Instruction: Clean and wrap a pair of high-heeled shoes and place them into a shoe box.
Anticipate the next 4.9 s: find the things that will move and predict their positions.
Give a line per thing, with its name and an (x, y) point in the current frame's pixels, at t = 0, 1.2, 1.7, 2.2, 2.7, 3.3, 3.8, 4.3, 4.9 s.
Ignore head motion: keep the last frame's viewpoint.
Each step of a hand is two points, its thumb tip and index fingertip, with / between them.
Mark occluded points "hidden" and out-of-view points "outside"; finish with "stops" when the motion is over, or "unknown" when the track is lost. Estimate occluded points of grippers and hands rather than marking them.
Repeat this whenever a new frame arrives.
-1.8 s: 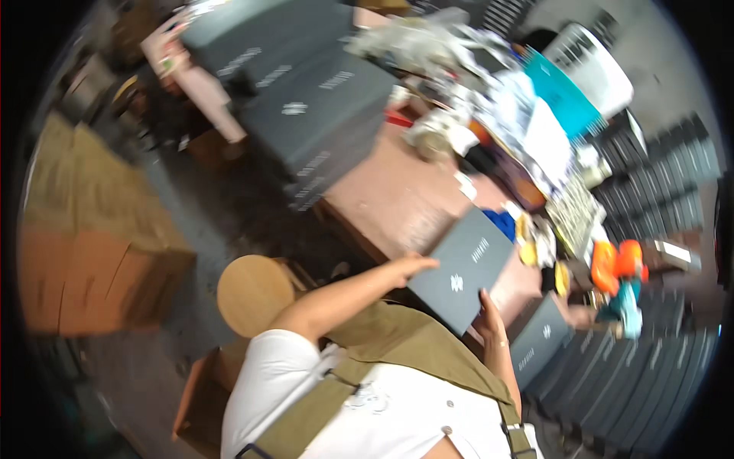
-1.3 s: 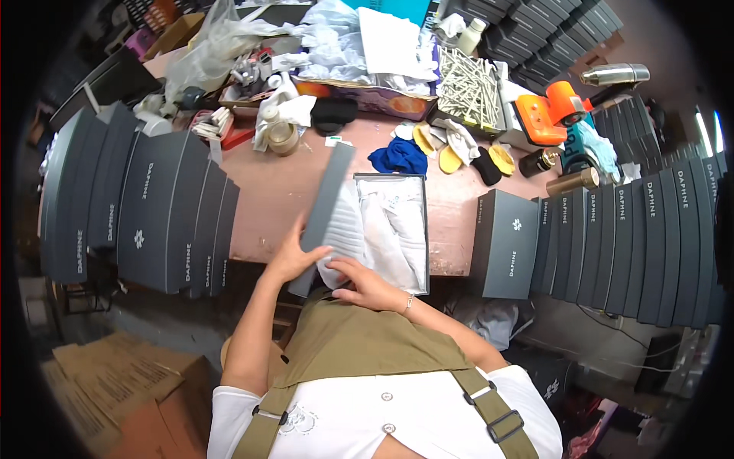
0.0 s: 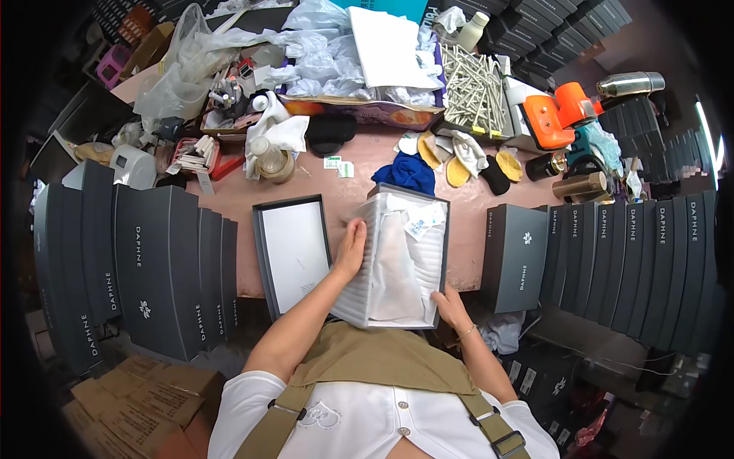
dark gray shoe box base: (406, 259) (385, 246) stops
beige high-heeled shoe: (396, 264) (336, 225) (320, 259) (329, 266) (438, 199) (370, 269) (329, 242) (286, 219) (286, 219)
white fabric shoe bag: (396, 264) (336, 230) (314, 268) (307, 272) (243, 223) (315, 219) stops
white ribbed liner sheet: (358, 266) (398, 245) stops
thin shoe support stick: hidden hidden hidden hidden (429, 191) (429, 191) (335, 247) (433, 198) (421, 202)
white paper tags: (423, 220) (423, 220) (423, 220) (423, 220) (423, 220) (423, 220) (423, 220) (404, 204) (387, 227)
left hand: (361, 223)/(364, 221) (323, 260)/(326, 234) (264, 243)/(295, 237) (221, 231)/(242, 224) (137, 245)/(152, 233) (376, 248)/(387, 230) (317, 228)/(323, 220) (390, 283)/(389, 265) (373, 264)/(369, 243)
right hand: (434, 291)/(431, 279) (371, 243)/(391, 203) (369, 264)/(361, 222) (383, 291)/(395, 238) (478, 227)/(490, 217) (417, 253)/(423, 220) (335, 268)/(335, 272) (400, 197)/(396, 191) (391, 196)/(392, 193)

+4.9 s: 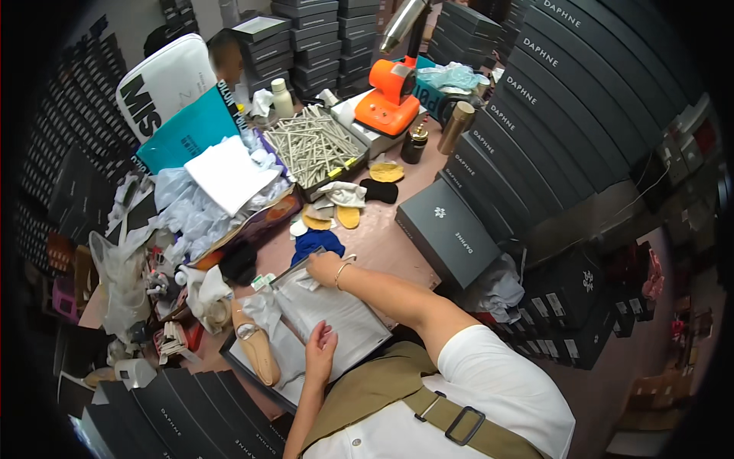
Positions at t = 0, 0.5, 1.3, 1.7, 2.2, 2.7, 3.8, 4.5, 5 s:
dark gray shoe box base: (331, 317) (331, 317) (331, 317) (330, 310) (337, 298) (329, 311) (321, 306) stops
beige high-heeled shoe: hidden hidden (282, 318) (282, 318) (282, 318) (282, 318) (267, 339) (352, 307) (368, 264)
white fabric shoe bag: hidden hidden (281, 319) (281, 319) (281, 319) (281, 319) (264, 331) (300, 322) (332, 316)
white ribbed liner sheet: (335, 316) (335, 316) (355, 274) (342, 267) stops
thin shoe support stick: (347, 258) (368, 282) (422, 339) hidden hidden hidden (370, 307) (357, 308) (347, 284)
white paper tags: (307, 304) (295, 336) (280, 351) (267, 364) (267, 364) hidden hidden hidden hidden
left hand: (334, 333)/(324, 320) (301, 325)/(312, 319) (357, 324)/(329, 307) (325, 329)/(300, 320) (316, 332)/(305, 309) (332, 342)/(309, 326) (266, 322)/(283, 310) (226, 314)/(231, 302) (324, 336)/(324, 330)
right hand: (317, 274)/(317, 270) (325, 346)/(324, 330) (396, 298)/(381, 311) (366, 298)/(366, 291) (381, 267)/(369, 266) (343, 283)/(342, 268) (347, 327)/(343, 322) (376, 331)/(350, 317) (399, 300)/(394, 255)

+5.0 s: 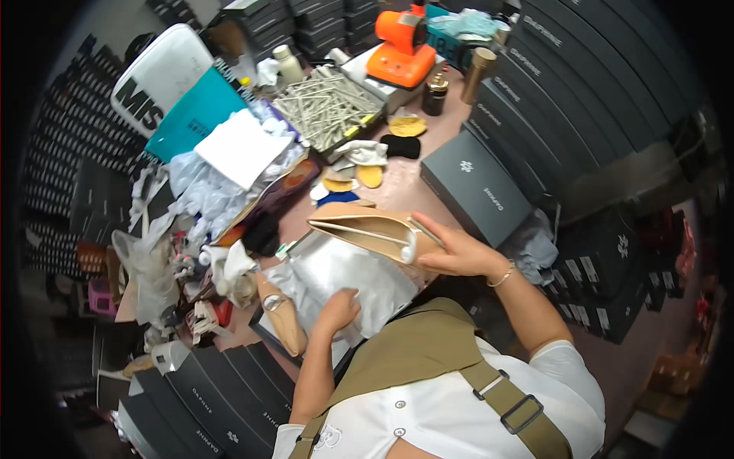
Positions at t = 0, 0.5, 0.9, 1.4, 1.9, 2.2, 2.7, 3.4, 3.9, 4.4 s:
beige high-heeled shoe: (374, 233) (333, 322) (318, 253) (308, 260) (336, 273) (332, 293) (291, 342) (313, 336) (273, 333) (227, 395)
white fabric shoe bag: (356, 281) (333, 283) stops
thin shoe support stick: (371, 247) (352, 222) (347, 276) hidden hidden hidden hidden hidden hidden hidden
thin shoe support stick: (358, 231) (358, 231) (352, 270) hidden hidden hidden hidden hidden hidden hidden
crumpled paper wad: (409, 246) (409, 246) (409, 246) (409, 246) (328, 274) (331, 268) (336, 260) (341, 251) stops
white toe insert: hidden hidden hidden hidden hidden hidden (305, 316) (326, 307) (327, 290) (328, 274)
left hand: (352, 301)/(352, 294) (342, 298)/(356, 286) (337, 270)/(318, 261) (318, 289)/(332, 268) (330, 294)/(341, 277) (331, 297)/(338, 283) (294, 332)/(306, 314) (318, 325)/(328, 308) (314, 329)/(305, 317) (282, 344)/(290, 327)
right hand: (423, 262)/(417, 213) (365, 250)/(355, 221) (360, 279)/(362, 276) (305, 130)/(297, 116) (335, 283)/(333, 273) (330, 285)/(330, 277) (327, 274)/(325, 264) (343, 308)/(339, 305) (286, 287)/(281, 278) (309, 346)/(274, 311)

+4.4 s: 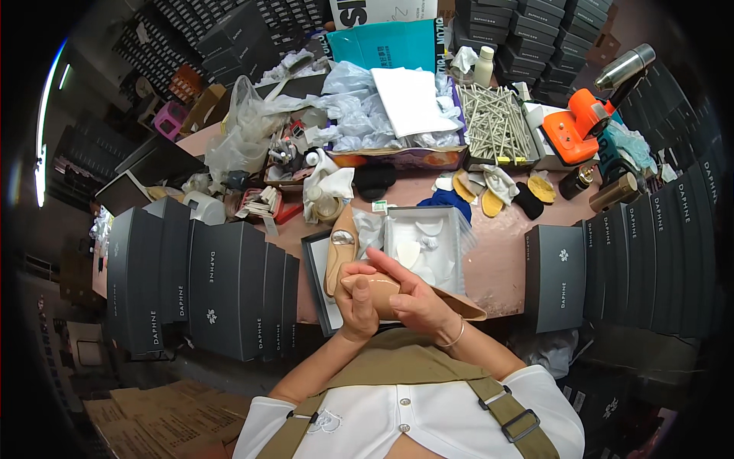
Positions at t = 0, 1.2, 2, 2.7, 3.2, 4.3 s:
beige high-heeled shoe: (404, 298) (376, 296) (378, 292) (371, 282) (385, 280) (408, 270)
crumpled paper wad: (428, 243) (428, 243) (428, 243) (428, 243) (428, 243) (403, 254)
white toe insert: (408, 252) (408, 252) (408, 252) (403, 273) (382, 266) hidden
left hand: (362, 280)/(371, 272) (342, 230)/(355, 244) (337, 259)/(366, 255) (334, 273)/(365, 265) (382, 283)/(374, 264) (403, 259)/(391, 250)
right hand: (385, 298)/(370, 248) (338, 284)/(348, 275) (347, 292)/(350, 283) (411, 261)/(409, 253) (433, 231)/(431, 225) (411, 253)/(405, 238)

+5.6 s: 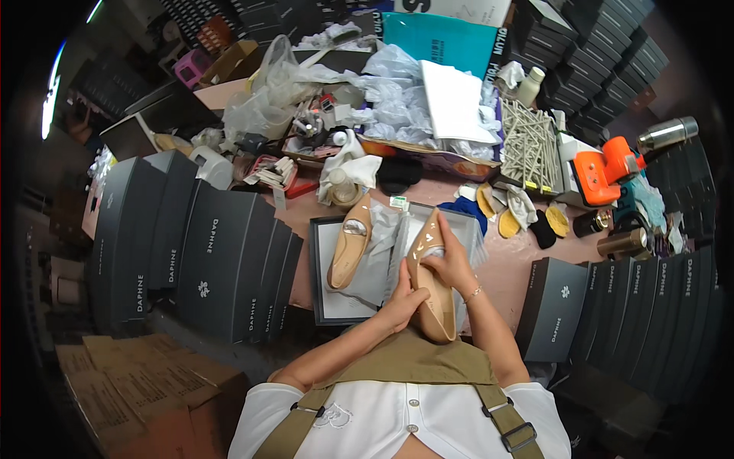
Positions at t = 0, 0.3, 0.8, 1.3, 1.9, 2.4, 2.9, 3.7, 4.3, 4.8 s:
beige high-heeled shoe: (351, 241) (354, 242) (366, 273) (394, 295) (406, 310) (388, 302) (400, 292) (400, 294) (392, 285) (401, 291)
crumpled paper wad: (354, 227) (354, 227) (354, 227) (354, 227) (396, 282) (432, 256) (416, 244) stops
white toe insert: hidden hidden hidden hidden hidden (379, 281) (386, 269) hidden hidden (428, 264)
left hand: (428, 292)/(405, 259) (346, 248)/(324, 231) (348, 292)/(358, 276) (354, 265)/(372, 260) (375, 277)/(400, 274) (360, 276)/(389, 276) (369, 262)/(391, 261) (368, 262)/(389, 263) (360, 257)/(381, 256) (367, 260)/(391, 259)
right hand: (426, 261)/(441, 214) (434, 251)/(442, 215) (437, 251)/(435, 238) (396, 279)/(404, 245) (407, 293)/(412, 290) (440, 275)/(446, 274) (398, 282)/(398, 277) (401, 276)/(392, 264) (422, 261)/(425, 255) (375, 276)/(376, 276)

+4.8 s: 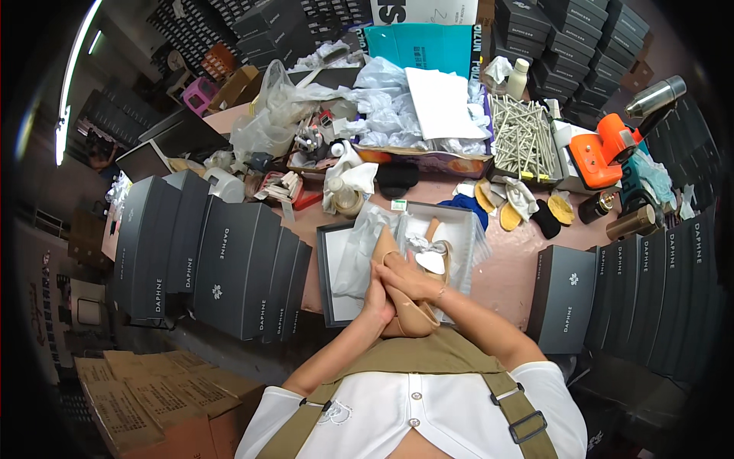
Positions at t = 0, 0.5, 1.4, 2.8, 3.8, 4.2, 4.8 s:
beige high-heeled shoe: (401, 286) (399, 288) (399, 256) (385, 287) (396, 278) (398, 276) (402, 278)
white toe insert: (430, 263) (430, 263) (430, 263) (430, 263) (428, 258) (395, 269) (397, 262)
left hand: (369, 260)/(394, 258) (362, 226)/(381, 234) (399, 258)/(396, 228) (353, 223)/(359, 224) (363, 257)/(402, 260) (364, 254)/(400, 255) (394, 271)/(403, 269)
right hand: (375, 273)/(380, 275) (363, 269)/(370, 264) (426, 225)/(401, 211) (364, 256)/(364, 248) (427, 263)/(437, 264) (402, 286)/(401, 259) (442, 240)/(440, 230)

